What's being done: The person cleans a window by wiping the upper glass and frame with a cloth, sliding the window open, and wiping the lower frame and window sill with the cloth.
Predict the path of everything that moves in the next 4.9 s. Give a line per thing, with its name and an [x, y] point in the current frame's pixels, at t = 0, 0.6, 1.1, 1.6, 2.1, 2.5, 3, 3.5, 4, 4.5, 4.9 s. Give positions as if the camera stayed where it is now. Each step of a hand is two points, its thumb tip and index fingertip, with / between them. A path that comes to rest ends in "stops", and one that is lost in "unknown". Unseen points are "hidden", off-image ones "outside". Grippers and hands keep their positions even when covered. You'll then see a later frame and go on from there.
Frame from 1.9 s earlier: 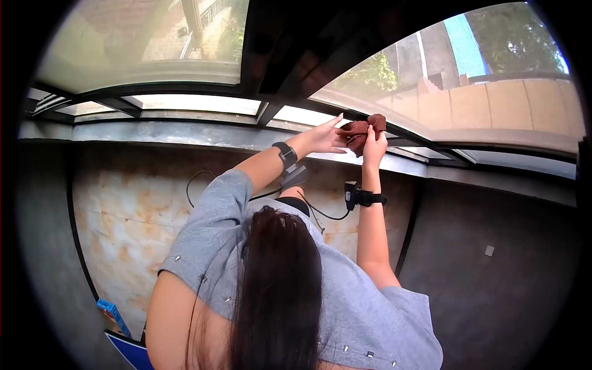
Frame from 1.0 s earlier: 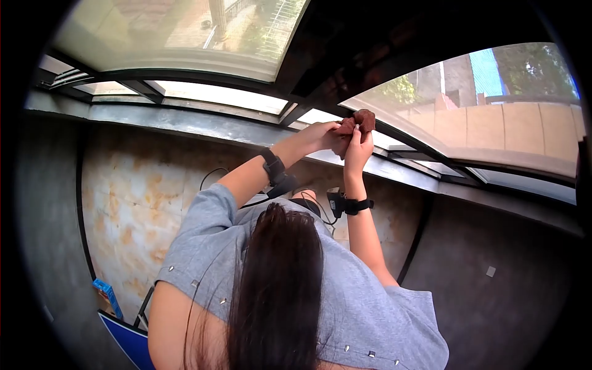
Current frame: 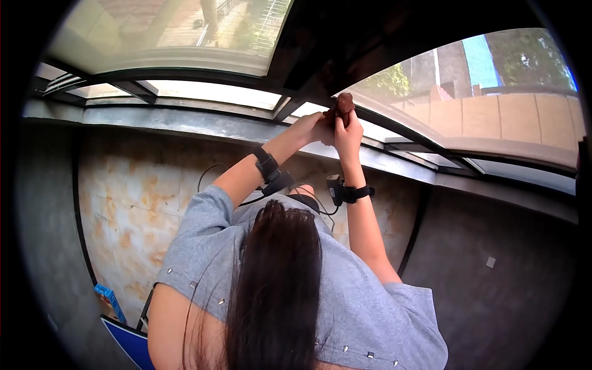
brown cleaning cloth: [340, 109] [349, 116] [330, 111] [328, 114] [355, 129] [332, 112] [336, 113] [366, 131] [346, 91] [308, 101] [350, 79]
left hand: [322, 113]/[334, 118] [341, 121]/[349, 122] [323, 112]/[331, 119] [326, 115]/[332, 123] [340, 126]/[349, 125] [320, 118]/[325, 121] [329, 121]/[336, 124] [356, 131]/[361, 134] [342, 87]/[334, 83] [302, 101]/[294, 96] [340, 83]/[334, 71]
right hand: [339, 116]/[344, 105] [348, 126]/[353, 113] [330, 120]/[335, 99] [330, 119]/[338, 96] [362, 127]/[367, 124] [333, 121]/[342, 104] [340, 124]/[346, 102] [372, 135]/[375, 131] [354, 96]/[369, 83] [312, 106]/[320, 98] [359, 84]/[375, 77]

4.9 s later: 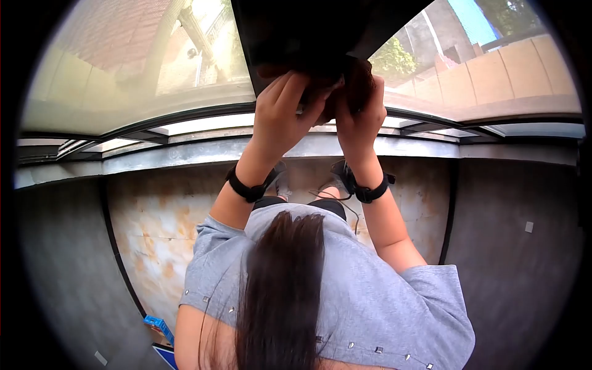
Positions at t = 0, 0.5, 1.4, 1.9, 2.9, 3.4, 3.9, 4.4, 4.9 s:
brown cleaning cloth: [331, 85] [315, 123] [335, 165] [348, 87] [322, 67] [306, 121] [298, 122] [348, 122] [305, 120]
left hand: [321, 92]/[311, 82] [303, 122]/[297, 113] [325, 165]/[329, 152] [316, 110]/[330, 90] [305, 86]/[312, 67] [293, 139]/[293, 126] [303, 143]/[307, 137] [316, 140]/[320, 135] [275, 146]/[279, 142]
right hand: [343, 86]/[356, 74] [324, 121]/[327, 111] [351, 158]/[350, 151] [329, 110]/[322, 98] [335, 53]/[323, 71] [317, 119]/[313, 122] [305, 115]/[308, 121] [359, 112]/[355, 126] [323, 104]/[321, 121]

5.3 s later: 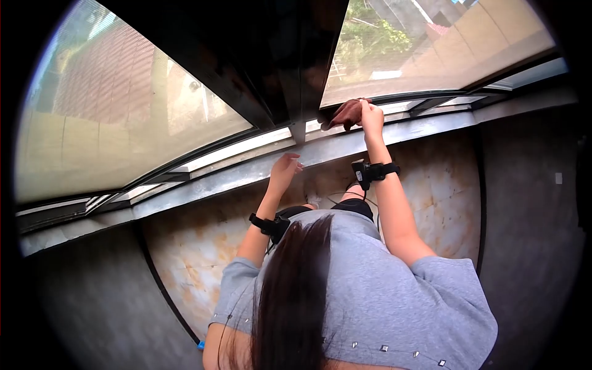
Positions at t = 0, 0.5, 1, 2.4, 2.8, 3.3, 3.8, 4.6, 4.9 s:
brown cleaning cloth: [345, 115] [299, 127] [375, 109] [389, 107] [411, 104] [407, 109] [384, 114] [427, 110] [404, 113]
left hand: [294, 160]/[299, 155] [297, 153]/[302, 148] [365, 127]/[364, 115] [389, 118]/[379, 110] [413, 113]/[404, 104] [409, 126]/[396, 111] [379, 116]/[373, 112] [420, 104]/[419, 113] [389, 108]/[395, 115]
right hand: [361, 98]/[355, 109] [305, 123]/[303, 133] [386, 104]/[382, 113] [394, 99]/[393, 112] [420, 97]/[415, 103] [413, 102]/[408, 110] [395, 106]/[391, 117] [432, 103]/[429, 113] [409, 106]/[408, 118]

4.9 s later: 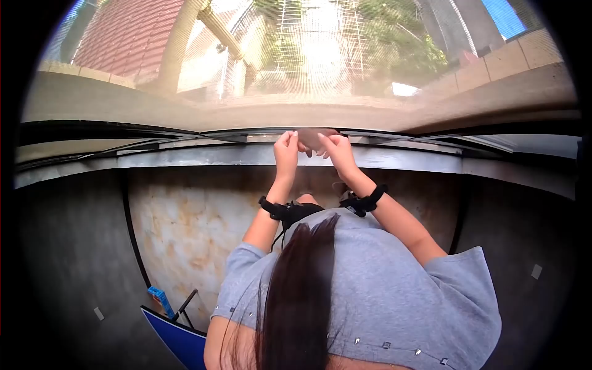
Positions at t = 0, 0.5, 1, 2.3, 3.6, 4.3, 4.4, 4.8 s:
brown cleaning cloth: [312, 140] [279, 138] [279, 133] [458, 140] [534, 136] [411, 164] [412, 165] [402, 140]
left hand: [294, 131]/[301, 140] [263, 132]/[271, 138] [266, 125]/[274, 132] [440, 150]/[435, 149] [532, 114]/[533, 116] [400, 174]/[400, 171] [395, 171]/[397, 169] [357, 155]/[361, 156]
right hand: [318, 134]/[317, 147] [286, 127]/[282, 138] [291, 123]/[284, 132] [468, 143]/[456, 148] unknown

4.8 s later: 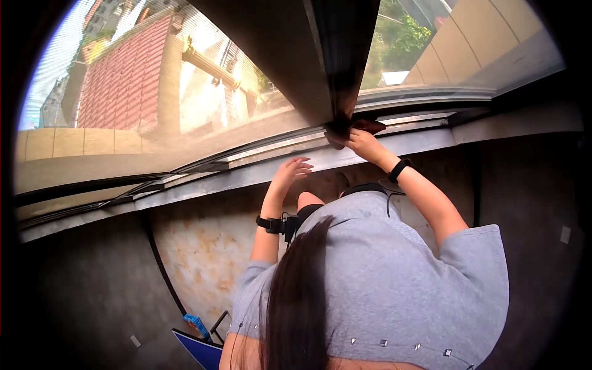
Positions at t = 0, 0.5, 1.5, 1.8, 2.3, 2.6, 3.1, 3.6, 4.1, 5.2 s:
brown cleaning cloth: [347, 131] [348, 128] [373, 134] [372, 144] [371, 115] [391, 119] [384, 78] [427, 113] [361, 125] [427, 109]
left hand: [300, 161]/[308, 160] [298, 168]/[305, 166] [350, 122]/[355, 110] [351, 122]/[354, 113] [353, 121]/[353, 120] [328, 158]/[334, 154] [311, 178]/[314, 175] [321, 169]/[325, 166] [310, 174]/[314, 170] [425, 130]/[427, 108]
right hand: [350, 145]/[337, 139] [356, 136]/[342, 126] [381, 139]/[374, 124] [381, 149]/[372, 136] [371, 128]/[365, 117] [404, 114]/[402, 96] [362, 86]/[364, 68] [431, 119]/[437, 104] [362, 131]/[360, 115] [432, 122]/[428, 110]

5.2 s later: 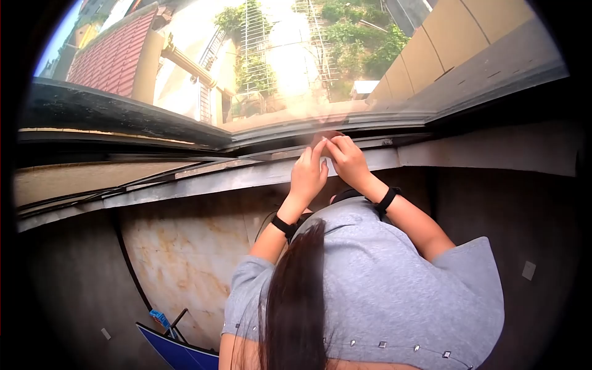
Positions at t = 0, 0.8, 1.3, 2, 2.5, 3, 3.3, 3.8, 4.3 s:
brown cleaning cloth: [328, 140] [384, 135] [335, 139] [409, 132] [408, 134] [416, 137] [412, 137] [417, 135] [381, 134]
left hand: [325, 162]/[325, 140] [374, 155]/[384, 129] [328, 163]/[332, 134] [397, 155]/[410, 128] [399, 157]/[414, 132] [401, 163]/[420, 142] [402, 165]/[416, 140] [409, 167]/[423, 138] [370, 160]/[376, 136]
right hand: [334, 153]/[328, 141] [383, 146]/[385, 134] [339, 153]/[338, 142] [411, 143]/[414, 131] [406, 139]/[413, 128] [415, 147]/[421, 133] [412, 141]/[418, 128] [418, 141]/[425, 130] [377, 149]/[378, 132]

